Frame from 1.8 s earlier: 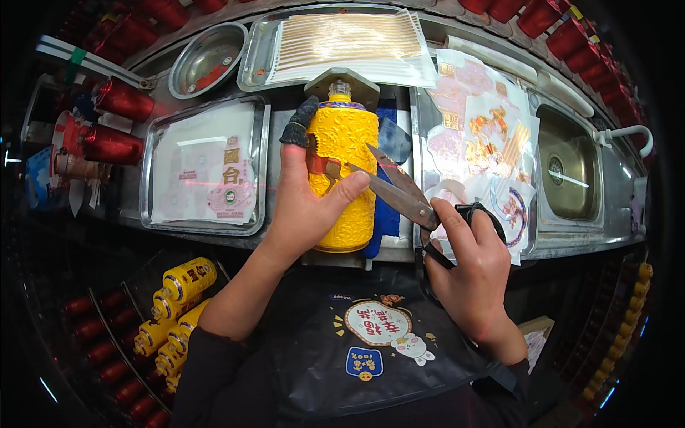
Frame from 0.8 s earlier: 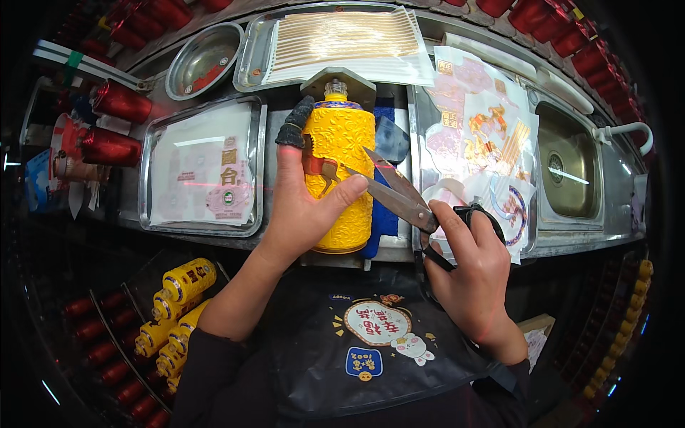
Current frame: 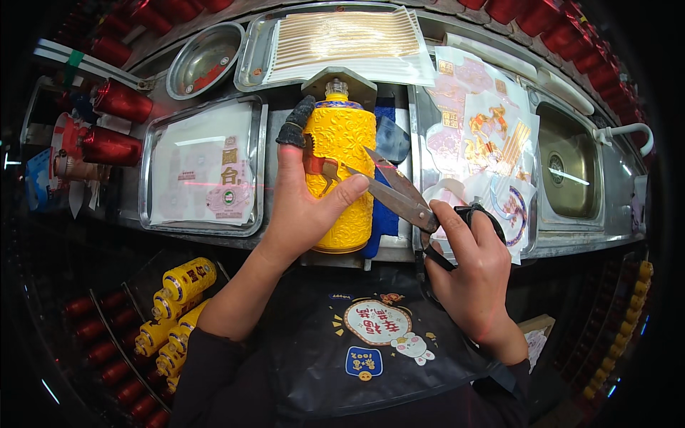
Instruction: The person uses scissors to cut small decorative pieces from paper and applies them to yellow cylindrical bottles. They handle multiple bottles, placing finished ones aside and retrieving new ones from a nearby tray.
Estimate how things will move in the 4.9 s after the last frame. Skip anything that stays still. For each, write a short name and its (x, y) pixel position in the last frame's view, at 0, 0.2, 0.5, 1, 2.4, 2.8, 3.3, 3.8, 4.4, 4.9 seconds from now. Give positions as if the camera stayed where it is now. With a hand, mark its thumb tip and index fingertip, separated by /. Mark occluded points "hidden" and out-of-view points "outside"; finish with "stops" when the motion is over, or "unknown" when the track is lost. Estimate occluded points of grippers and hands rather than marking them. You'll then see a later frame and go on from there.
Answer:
black-handled scissors: (425, 218) (425, 218) (424, 218) (425, 219) (426, 215) (446, 218) (459, 216) (453, 221) stops
left hand: (362, 180)/(328, 133) (363, 180)/(327, 131) (363, 179)/(328, 134) (362, 179)/(325, 134) (361, 177)/(327, 134) (346, 163)/(319, 114) (301, 163)/(270, 123) (350, 177)/(314, 147) (337, 172)/(313, 130) (340, 169)/(313, 133)
right hand: (442, 254)/(438, 203) (441, 253)/(438, 202) (441, 253)/(437, 202) (441, 254)/(438, 204) (443, 252)/(439, 202) (455, 253)/(460, 205) (461, 253)/(467, 201) (455, 257)/(462, 206) stops

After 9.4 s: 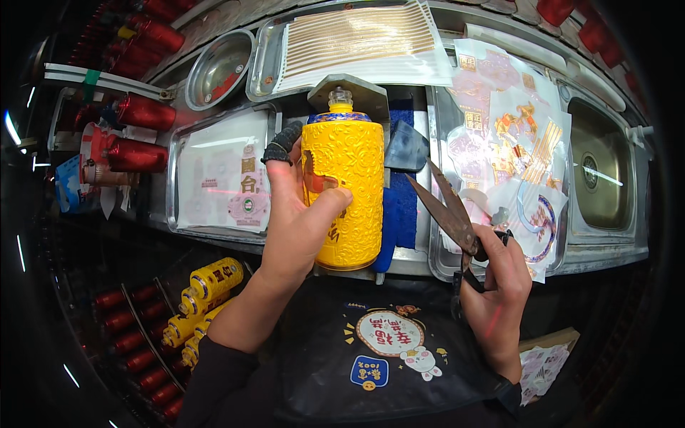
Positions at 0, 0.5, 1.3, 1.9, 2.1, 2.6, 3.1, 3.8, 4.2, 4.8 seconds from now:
yellow embossed bottle: (344, 189) (336, 189) (382, 235) stops
black-handled scissors: (467, 239) (478, 237) (571, 275) (567, 285) (568, 284) (570, 280) (573, 281) (564, 284) stops
left hand: (347, 186)/(315, 141) (326, 180)/(307, 148) (539, 164)/(558, 163) (540, 163)/(552, 165) (538, 171)/(551, 168) (549, 171)/(552, 172) (554, 180)/(552, 179) (553, 181)/(550, 182) (553, 178)/(552, 183) (569, 155)/(576, 151)
right hand: (471, 271)/(478, 227) (481, 269)/(495, 227) (548, 285)/(566, 271) (546, 293)/(565, 281) (545, 292)/(565, 280) stops

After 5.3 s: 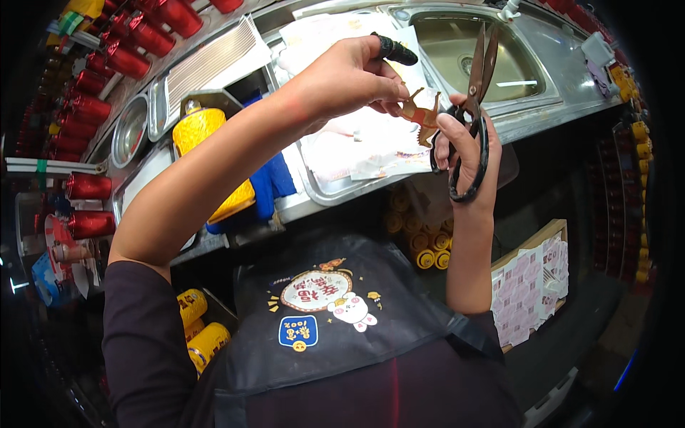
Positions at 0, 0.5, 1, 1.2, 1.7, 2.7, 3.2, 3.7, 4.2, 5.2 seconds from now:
black-handled scissors: (472, 105) (467, 115) (434, 186) (388, 226) (387, 214) (385, 204) (384, 190) (487, 139) (485, 121) (485, 121)
brown horse paper decal: (422, 116) (410, 145) (349, 131) (354, 133) (365, 143) (366, 138) (360, 120) (365, 107) (355, 106) (333, 108)
left hand: (411, 92)/(408, 65) (386, 147)/(380, 116) (351, 126)/(340, 105) (350, 129)/(339, 102) (354, 141)/(342, 118) (354, 141)/(344, 115) (350, 118)/(346, 101) (349, 105)/(347, 82) (332, 112)/(330, 92) (333, 114)/(323, 89)
right hand: (444, 116)/(450, 100) (423, 142)/(439, 115) (421, 207)/(417, 195) (382, 251)/(376, 236) (369, 238)/(373, 222) (371, 218)/(370, 217) (374, 207)/(367, 202) (474, 151)/(492, 135) (485, 135)/(495, 118) (357, 115)/(339, 101)

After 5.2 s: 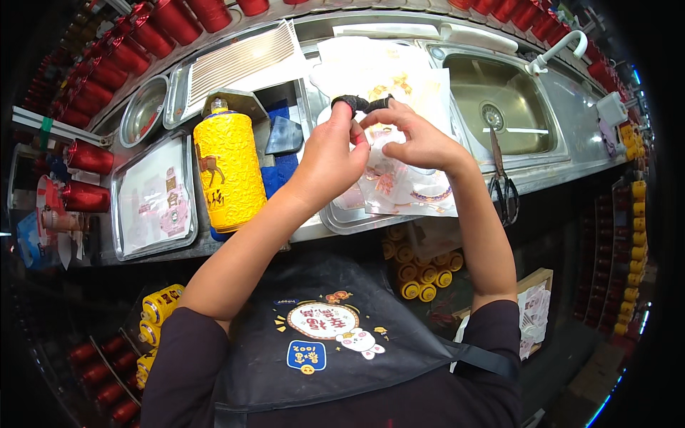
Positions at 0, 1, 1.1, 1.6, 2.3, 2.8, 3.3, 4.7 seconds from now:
yellow embossed bottle: (229, 168) (229, 168) (229, 168) (229, 168) (229, 168) (229, 168) (229, 168) (246, 175)
brown horse paper decal: (362, 137) (374, 166) (393, 152) hidden hidden hidden hidden hidden
small brown decal snippet: hidden hidden (354, 183) (302, 203) (276, 209) (257, 212) (231, 220) (255, 186)
left hand: (362, 143)/(355, 115) (351, 176)/(349, 145) (348, 179)/(346, 144) (294, 198)/(283, 180) (260, 210)/(246, 195) (247, 218)/(232, 175) (224, 220)/(219, 180) (231, 164)/(216, 125)
right hand: (383, 148)/(368, 130) (383, 150)/(385, 149) (399, 136)/(401, 136) (403, 135)/(406, 126) (288, 217)/(292, 207) (262, 217)/(266, 212) (249, 240)/(249, 225) (260, 186)/(263, 183)

